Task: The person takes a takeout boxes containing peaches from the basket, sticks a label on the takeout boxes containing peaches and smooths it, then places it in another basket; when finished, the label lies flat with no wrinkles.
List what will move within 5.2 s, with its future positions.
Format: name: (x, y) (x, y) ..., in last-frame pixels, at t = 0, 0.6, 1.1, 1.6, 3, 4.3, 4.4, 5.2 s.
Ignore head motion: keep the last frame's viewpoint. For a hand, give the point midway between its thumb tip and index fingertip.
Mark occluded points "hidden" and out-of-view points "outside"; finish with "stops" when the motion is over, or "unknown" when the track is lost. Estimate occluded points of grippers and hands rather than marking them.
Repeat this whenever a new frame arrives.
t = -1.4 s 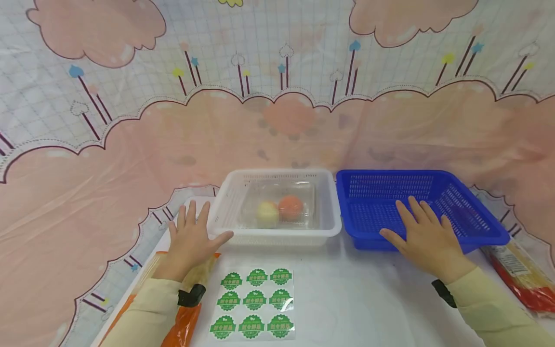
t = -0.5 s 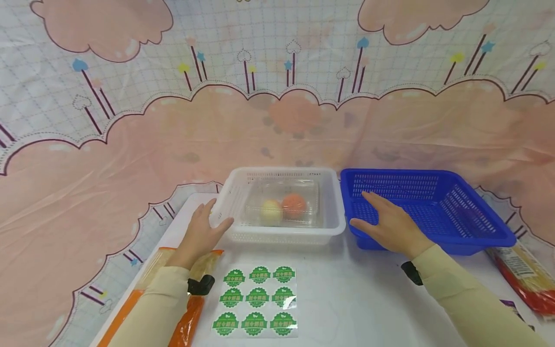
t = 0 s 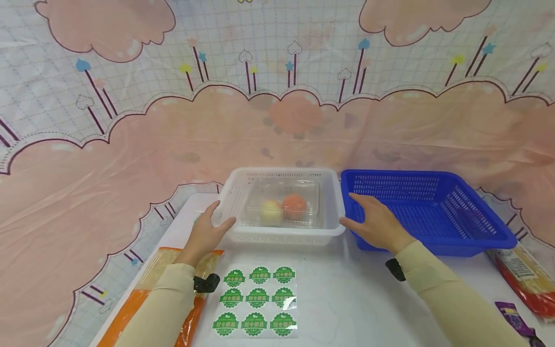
right hand: (340, 207) (328, 204) (315, 203) (304, 203) (278, 196) (299, 198) (299, 198) (293, 201)

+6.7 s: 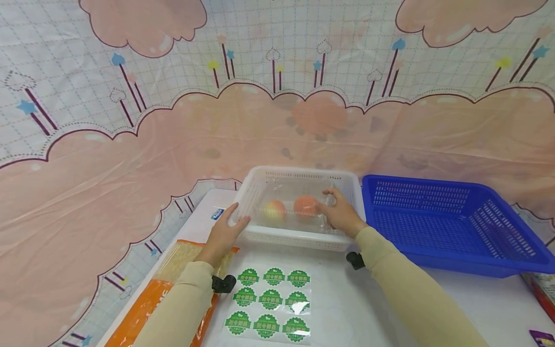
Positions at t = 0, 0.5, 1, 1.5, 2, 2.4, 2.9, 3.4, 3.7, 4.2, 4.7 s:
clear plastic takeout box with two peaches: (294, 203) (298, 205) (305, 204) (316, 200) (326, 200) (336, 208) (347, 220) (354, 233) (357, 240) (362, 252) (361, 263)
right hand: (312, 198) (317, 196) (326, 193) (341, 188) (358, 188) (370, 196) (382, 208) (394, 225) (400, 234) (407, 246) (407, 254)

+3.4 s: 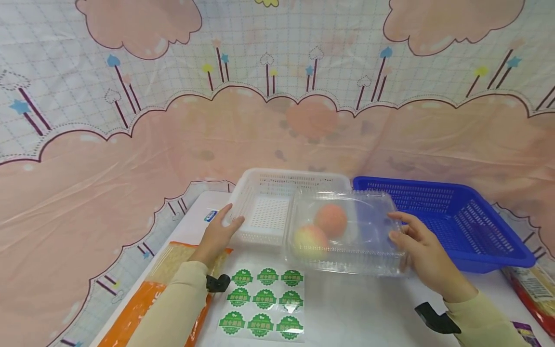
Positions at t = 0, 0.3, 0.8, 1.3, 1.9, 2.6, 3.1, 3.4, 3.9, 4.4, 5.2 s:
clear plastic takeout box with two peaches: (345, 231) (348, 238) (353, 250) (352, 260) (348, 274) (349, 283) (349, 291) (350, 294) (356, 297) (362, 298) (367, 300)
right hand: (382, 223) (388, 232) (395, 243) (394, 251) (388, 263) (390, 270) (388, 275) (389, 278) (392, 282) (396, 282) (400, 286)

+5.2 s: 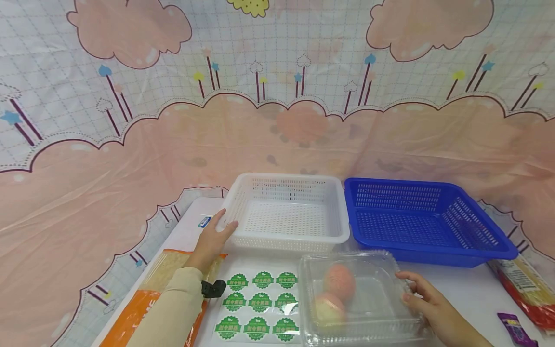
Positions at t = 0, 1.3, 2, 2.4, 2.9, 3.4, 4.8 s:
right hand: (391, 283) (398, 282) (398, 282) (407, 275) (405, 271) (385, 270) (333, 300)

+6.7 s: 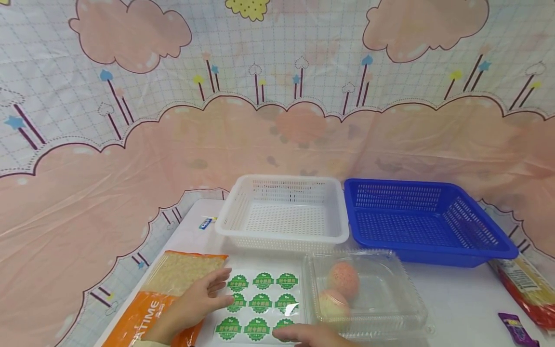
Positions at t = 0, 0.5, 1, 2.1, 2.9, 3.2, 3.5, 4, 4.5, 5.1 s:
white sheet of green round labels: (260, 304) (260, 304) (260, 304) (260, 304) (258, 301) (256, 298) (258, 297) (255, 297) (254, 294) (254, 291)
left hand: (228, 283) (229, 285) (230, 285) (236, 287) (230, 272) (223, 266) (224, 267) (227, 277) (229, 274) (228, 267)

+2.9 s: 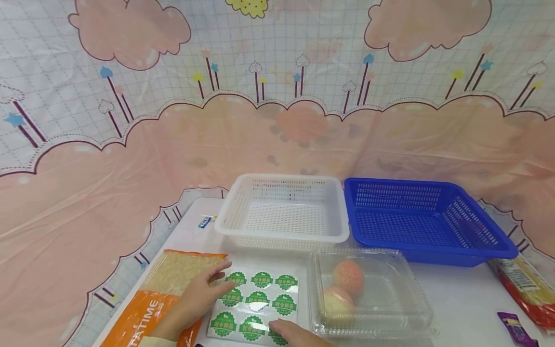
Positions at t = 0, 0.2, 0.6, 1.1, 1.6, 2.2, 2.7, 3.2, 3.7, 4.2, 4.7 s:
left hand: (229, 271) (223, 265) (224, 266) (227, 276) (228, 273) (227, 267) (230, 265) (234, 267) (238, 268) stops

